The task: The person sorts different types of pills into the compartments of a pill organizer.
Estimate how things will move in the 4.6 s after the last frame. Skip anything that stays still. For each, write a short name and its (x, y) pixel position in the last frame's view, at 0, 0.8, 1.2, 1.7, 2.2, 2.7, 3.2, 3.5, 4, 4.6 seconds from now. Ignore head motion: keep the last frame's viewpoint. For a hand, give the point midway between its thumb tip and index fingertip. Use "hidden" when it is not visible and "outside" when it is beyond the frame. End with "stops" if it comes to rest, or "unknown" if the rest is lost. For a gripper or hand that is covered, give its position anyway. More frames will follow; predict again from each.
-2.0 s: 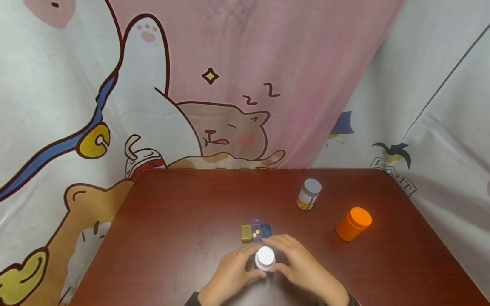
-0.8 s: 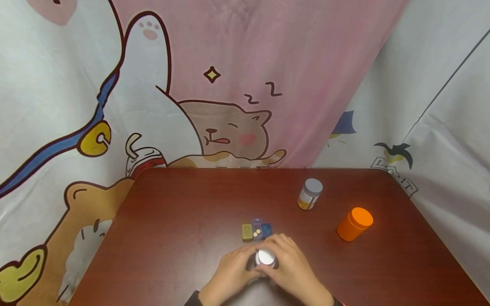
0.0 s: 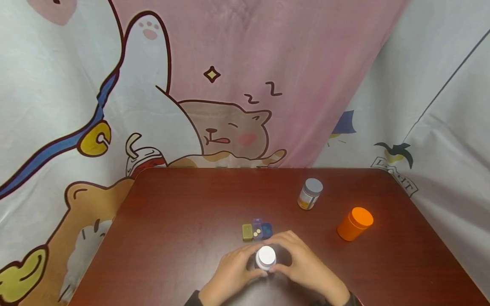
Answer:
dark pill bottle with white cap: (266, 258) (265, 258) (265, 258) (265, 258) (265, 258) (265, 258) (265, 258) (264, 259) (284, 242) (322, 212)
right hand: (266, 260) (263, 261) (263, 264) (266, 261) (262, 261) (262, 264) (263, 263) (262, 262) (283, 237) (328, 210)

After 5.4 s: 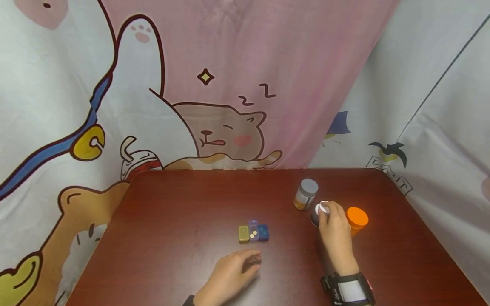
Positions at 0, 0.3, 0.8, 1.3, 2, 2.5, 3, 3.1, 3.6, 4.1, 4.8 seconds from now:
three-color pill organizer: (253, 233) (253, 233) (253, 233) (253, 233) (252, 232) (253, 232) (253, 232) (253, 232) (246, 233) (239, 233) hidden
left hand: (261, 264) (259, 263) (242, 249) (238, 237) (243, 235) (244, 236) (242, 237) (242, 237) (241, 236) (240, 235) (239, 233)
right hand: (324, 211) (324, 211) (306, 216) (257, 231) (254, 243) (253, 244) (252, 244) (252, 244) (247, 241) (245, 235) (244, 233)

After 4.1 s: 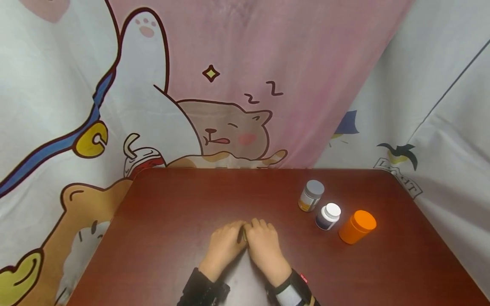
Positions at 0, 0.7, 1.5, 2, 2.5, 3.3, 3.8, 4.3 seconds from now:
three-color pill organizer: (243, 234) hidden hidden (244, 236) (248, 234) (256, 237) stops
right hand: (248, 236) (248, 234) (249, 239) (249, 242) (246, 236) (250, 217) (298, 192) (310, 186)

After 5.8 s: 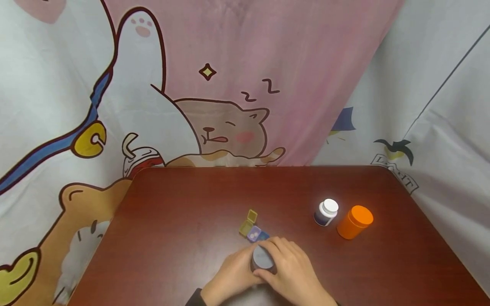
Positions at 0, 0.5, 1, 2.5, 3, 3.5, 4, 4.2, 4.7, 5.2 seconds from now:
gray pill bottle with yellow label: (262, 261) (265, 251) (266, 254) (263, 267) stops
gray bottle cap: (263, 257) (266, 245) (267, 249) (267, 264) stops
left hand: (271, 265) (264, 254) (266, 259) (269, 275) (269, 282) stops
right hand: (256, 261) (260, 250) (260, 253) (258, 273) (258, 276) (261, 275) (262, 271) (262, 271) (260, 269) (265, 281)

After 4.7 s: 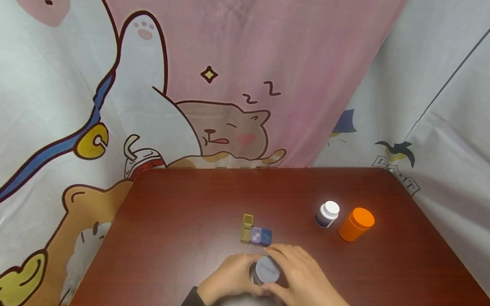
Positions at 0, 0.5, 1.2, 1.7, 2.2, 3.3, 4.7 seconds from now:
gray bottle cap: (267, 269) (268, 269) (267, 269) (267, 270) (267, 269) (267, 270) (278, 259)
right hand: (261, 271) (266, 283) (264, 277) (267, 274) (258, 275) (257, 274) (267, 268)

